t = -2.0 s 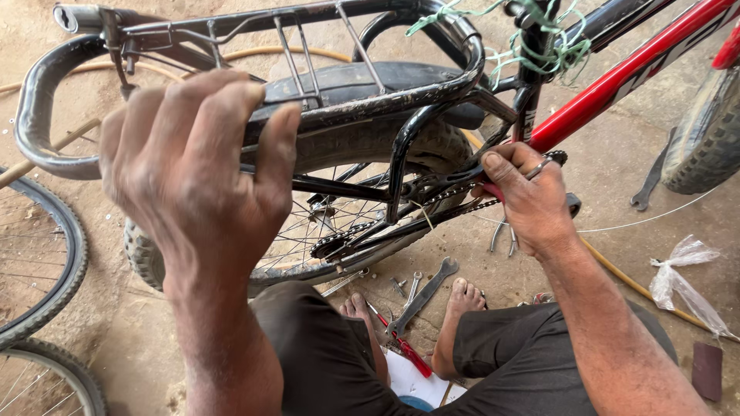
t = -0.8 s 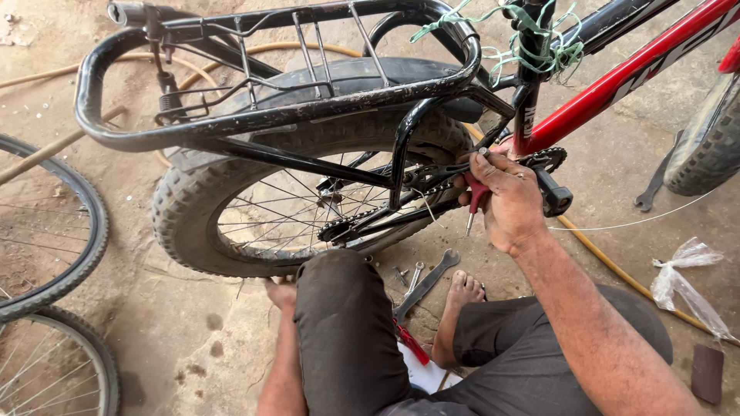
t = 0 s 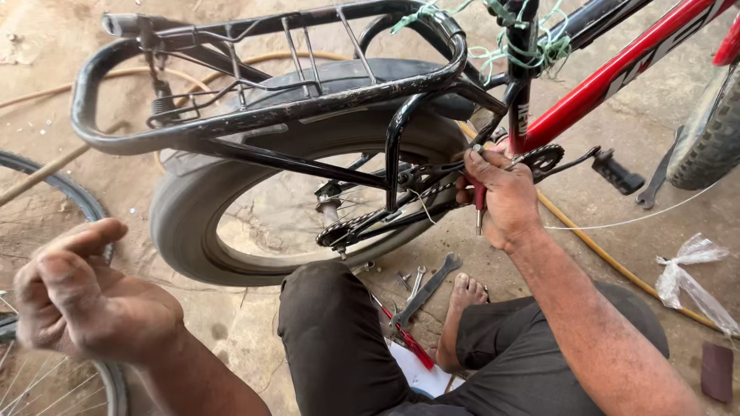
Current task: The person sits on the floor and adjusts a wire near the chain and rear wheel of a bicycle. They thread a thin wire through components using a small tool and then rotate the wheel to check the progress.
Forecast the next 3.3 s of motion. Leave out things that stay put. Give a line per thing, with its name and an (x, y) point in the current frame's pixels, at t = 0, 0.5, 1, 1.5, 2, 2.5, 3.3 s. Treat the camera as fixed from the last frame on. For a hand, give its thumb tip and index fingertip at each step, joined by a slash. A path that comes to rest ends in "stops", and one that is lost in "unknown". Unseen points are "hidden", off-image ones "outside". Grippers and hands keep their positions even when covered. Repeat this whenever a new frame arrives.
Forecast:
left hand: (46, 263)/(94, 255) (54, 276)/(93, 268) (122, 286)/(148, 287) (148, 263)/(158, 239) (155, 125)/(172, 113) (186, 76)/(189, 90) (187, 105)/(191, 109)

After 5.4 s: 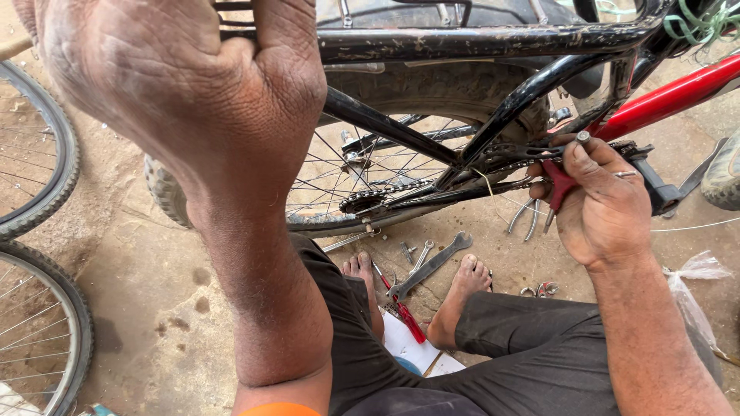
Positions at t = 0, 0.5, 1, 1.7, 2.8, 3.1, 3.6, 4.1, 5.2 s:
red and black fat-tire bicycle: (509, 106) (509, 101) (511, 101) (516, 103) (517, 90) (529, 123) (496, 105) stops
red Y-shaped hex wrench: (561, 183) (557, 189) (557, 183) (559, 177) (470, 273) (480, 244) (489, 237) (482, 226) (473, 205)
curved black brake arm: (530, 153) (527, 162) (529, 155) (527, 152) hidden hidden (505, 157) stops
right hand: (577, 147)/(561, 140) (571, 162)/(556, 156) (574, 149)/(555, 144) (573, 142)/(555, 145) (464, 253)/(457, 252) (487, 244)/(480, 223) (488, 234)/(481, 213) (486, 224)/(480, 197) (473, 214)/(477, 174)

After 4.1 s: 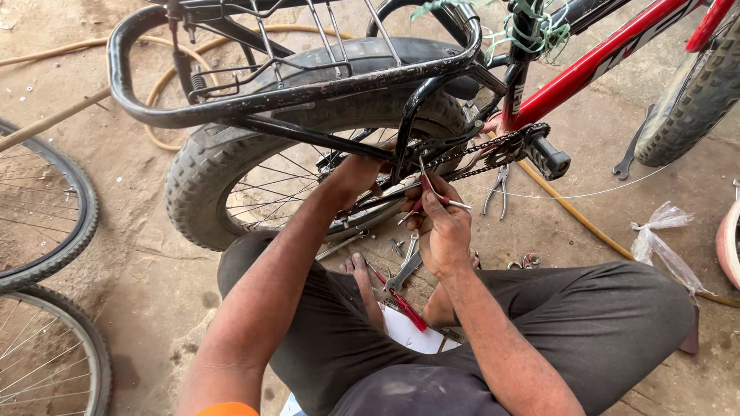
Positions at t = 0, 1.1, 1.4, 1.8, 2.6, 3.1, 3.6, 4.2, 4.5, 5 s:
red Y-shaped hex wrench: (429, 196) (422, 183) (421, 179) (425, 181) (407, 235) stops
left hand: (390, 147)/(401, 157) (403, 132)/(423, 134) (404, 133)/(423, 134) (408, 134)/(425, 138) (409, 145)/(424, 140) stops
right hand: (429, 193)/(424, 174) (423, 190)/(417, 156) (433, 185)/(426, 169) (419, 190)/(426, 183) (419, 153)/(424, 151) stops

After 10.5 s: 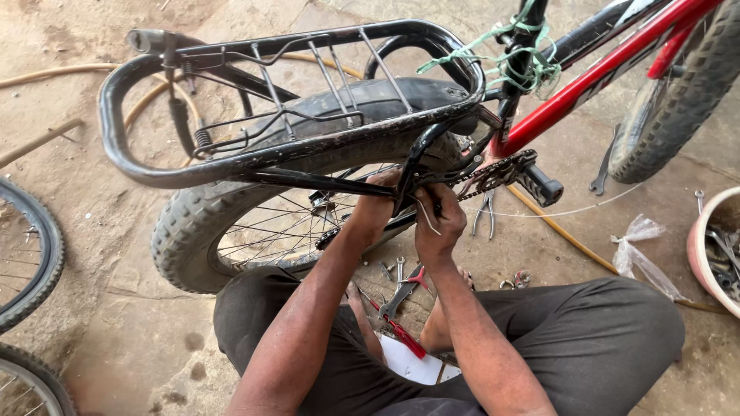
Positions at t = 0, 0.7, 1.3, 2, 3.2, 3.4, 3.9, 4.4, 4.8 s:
curved black brake arm: (449, 178) (446, 180) (448, 185) (445, 194) (444, 204) (443, 207) (440, 209) (422, 218) (422, 218)
left hand: (410, 185)/(418, 182) (406, 176)/(418, 182) (404, 167)/(419, 184) (403, 169)/(414, 178) (400, 174)/(412, 174) (401, 172)/(411, 174) (401, 173)/(409, 169) (401, 165)/(414, 175) (400, 165)/(413, 173)
right hand: (421, 191)/(425, 187) (440, 196)/(438, 193) (459, 178)/(457, 180) (460, 193)/(453, 196) (457, 217)/(447, 200) (450, 198)/(448, 188) (459, 200)/(444, 203) (425, 181)/(425, 165) (419, 181)/(411, 165)

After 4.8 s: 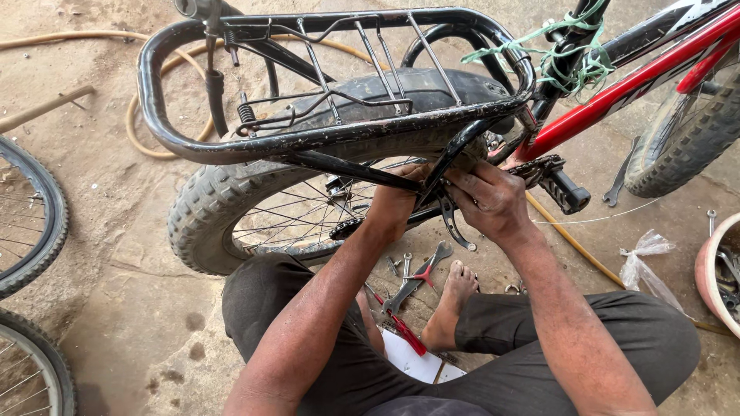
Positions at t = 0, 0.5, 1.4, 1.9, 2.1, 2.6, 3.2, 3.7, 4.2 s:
curved black brake arm: (451, 224) (451, 224) (451, 224) (451, 224) (451, 224) (466, 210) (480, 181) (480, 177) (475, 173)
right hand: (450, 183)/(445, 167) (450, 185)/(448, 169) (498, 218)/(494, 211) (492, 225)/(490, 217) (483, 243)/(477, 229) (478, 234)/(481, 227) (505, 176)/(500, 167) (508, 165)/(503, 171) (486, 183)/(477, 189)

